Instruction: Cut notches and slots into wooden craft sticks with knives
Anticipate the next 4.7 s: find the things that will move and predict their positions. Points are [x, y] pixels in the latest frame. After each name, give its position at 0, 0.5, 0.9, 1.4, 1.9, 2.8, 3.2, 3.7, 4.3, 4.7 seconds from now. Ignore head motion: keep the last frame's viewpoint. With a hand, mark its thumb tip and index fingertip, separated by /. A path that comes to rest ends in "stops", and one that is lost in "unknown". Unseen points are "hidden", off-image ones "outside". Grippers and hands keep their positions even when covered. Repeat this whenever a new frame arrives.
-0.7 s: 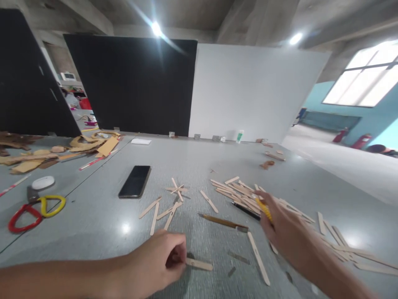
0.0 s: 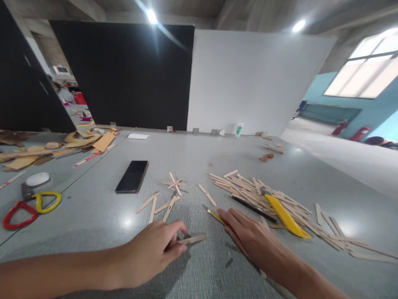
wooden craft stick with a pen-marked notch: [190, 240] [187, 247] [190, 252] [190, 254] [191, 254] [190, 255] [191, 257] [192, 259] [189, 233] [188, 231]
slim gold craft knife: [217, 217] [204, 224] [187, 233] [186, 240] [193, 249] [189, 263] [192, 265] [199, 266] [183, 230] [186, 255]
left hand: [185, 245]/[188, 241] [190, 242]/[175, 256] [196, 257]/[182, 268] [193, 264]/[183, 269] [191, 260]/[183, 271] [189, 258]/[182, 270] [191, 258]/[183, 271] [191, 258]/[181, 273] [191, 235]/[185, 251] [191, 232]/[184, 248]
right hand: [232, 227]/[214, 220] [241, 217]/[227, 217] [218, 233]/[209, 253] [202, 253]/[204, 258] [201, 256]/[204, 279] [201, 261]/[208, 285] [202, 265]/[209, 287] [204, 263]/[213, 291] [224, 249]/[201, 235] [220, 271]/[204, 251]

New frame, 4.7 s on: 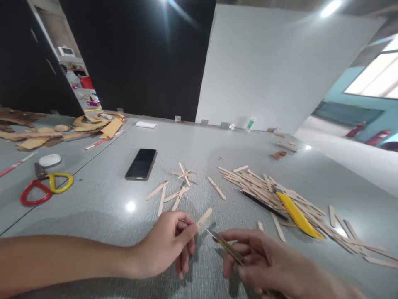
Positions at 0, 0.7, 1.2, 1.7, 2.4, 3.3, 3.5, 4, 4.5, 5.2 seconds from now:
wooden craft stick with a pen-marked notch: [200, 223] [202, 225] [203, 226] [203, 227] [203, 228] [205, 234] [204, 236] [207, 246] stops
slim gold craft knife: [239, 259] [241, 225] [234, 217] [237, 221] [240, 225] [276, 250] [271, 256] [257, 272] [256, 273] [251, 279]
left hand: [203, 224]/[195, 238] [208, 227]/[197, 238] [211, 227]/[197, 236] [211, 229]/[197, 239] [211, 230]/[196, 240] [207, 235]/[198, 239] [208, 236]/[199, 243] [207, 245]/[198, 261] [206, 243]/[202, 265] [209, 251]/[195, 267]
right hand: [236, 266]/[215, 243] [240, 217]/[226, 208] [238, 220]/[223, 214] [240, 219]/[229, 227] [239, 220]/[228, 229] [247, 225]/[233, 232] unknown

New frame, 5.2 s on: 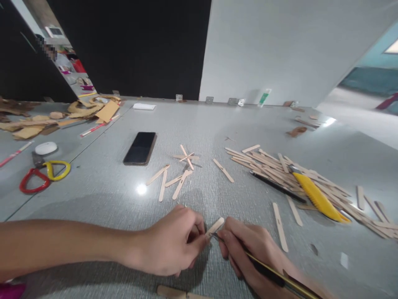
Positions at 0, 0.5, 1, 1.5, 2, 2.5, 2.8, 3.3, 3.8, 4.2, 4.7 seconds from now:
slim gold craft knife: [265, 269] [275, 266] [270, 279] [264, 273] [271, 252] [264, 234] [264, 234] [275, 260] [280, 250] [270, 248] [272, 250]
left hand: [216, 237]/[200, 252] [211, 237]/[201, 254] [214, 236]/[200, 251] [213, 233]/[197, 254] [212, 231]/[195, 255] [212, 233]/[194, 258] [211, 236]/[194, 259] [213, 232]/[192, 262] [211, 230]/[193, 256] [211, 233]/[197, 251] [210, 230]/[196, 251]
right hand: [220, 230]/[228, 257] [221, 227]/[230, 258] [224, 239]/[234, 265] [223, 234]/[226, 255] [223, 220]/[234, 253] [226, 213]/[234, 245] [225, 215]/[237, 248] [223, 223]/[228, 257] [231, 215]/[233, 245] [224, 213]/[223, 243] [224, 212]/[223, 243]

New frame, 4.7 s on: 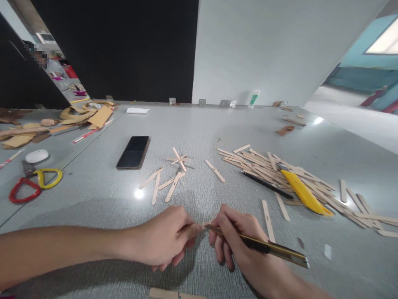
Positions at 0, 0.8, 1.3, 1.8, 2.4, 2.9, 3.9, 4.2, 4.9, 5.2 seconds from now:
wooden craft stick with a pen-marked notch: [204, 226] [202, 227] [202, 233] [202, 229] [199, 221] [198, 226] [201, 229] [201, 230] [206, 234] [200, 225]
slim gold craft knife: [257, 244] [249, 230] [231, 209] [235, 208] [240, 213] [233, 208] [230, 205] [229, 203] [226, 203] [234, 210]
left hand: [202, 229]/[188, 251] [201, 229]/[186, 251] [202, 229]/[185, 255] [203, 228]/[186, 251] [201, 225]/[188, 242] [201, 228]/[187, 246] [203, 228]/[187, 251] [201, 227]/[186, 251] [206, 233]/[186, 254] [199, 225]/[188, 245]
right hand: [213, 211]/[213, 241] [208, 210]/[220, 239] [202, 203]/[216, 231] [205, 201]/[214, 228] [206, 196]/[210, 224] [200, 198]/[213, 228] [200, 199]/[212, 229] [200, 201]/[211, 226] [200, 205]/[213, 229] [200, 202]/[214, 231]

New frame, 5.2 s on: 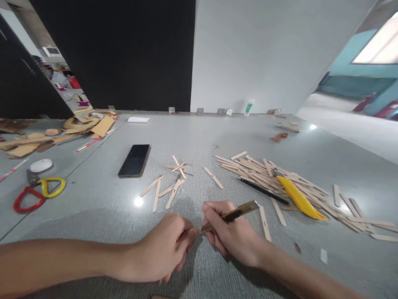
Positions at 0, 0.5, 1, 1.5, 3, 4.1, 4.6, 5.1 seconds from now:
wooden craft stick with a pen-marked notch: [199, 232] [195, 210] [198, 211] [206, 242] [205, 228] hidden [201, 239] [201, 239]
slim gold craft knife: [231, 216] [260, 215] [235, 195] [244, 209] [255, 213] hidden [240, 219] [233, 220]
left hand: [199, 232]/[187, 253] [195, 211]/[190, 233] [194, 211]/[191, 244] [207, 224]/[196, 286] [206, 233]/[201, 252] [212, 235]/[208, 250] [212, 246]/[205, 240] [205, 239]/[199, 255]
right hand: [199, 209]/[212, 237] [220, 187]/[221, 204] [237, 184]/[234, 165] [207, 215]/[219, 234] [250, 186]/[239, 182] unknown

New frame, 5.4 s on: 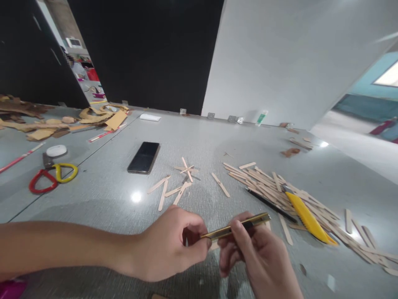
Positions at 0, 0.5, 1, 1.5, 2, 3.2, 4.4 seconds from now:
wooden craft stick with a pen-marked notch: [213, 247] [213, 247] [213, 247] [213, 247] [213, 247] [200, 247] [199, 248]
slim gold craft knife: [236, 227] [223, 222] [225, 220] [224, 222] [229, 224] [259, 274] [252, 276]
left hand: [209, 245]/[200, 259] [205, 244]/[196, 253] [204, 232]/[193, 245] [199, 228]/[190, 240] [205, 236]/[196, 244] [195, 291]/[222, 244] [199, 285]/[222, 244]
right hand: [228, 213]/[229, 224] [226, 207]/[234, 198] [241, 205]/[237, 206] [230, 213]/[240, 220] [228, 220]/[247, 210] [225, 245]/[222, 259] [214, 249]/[222, 275]

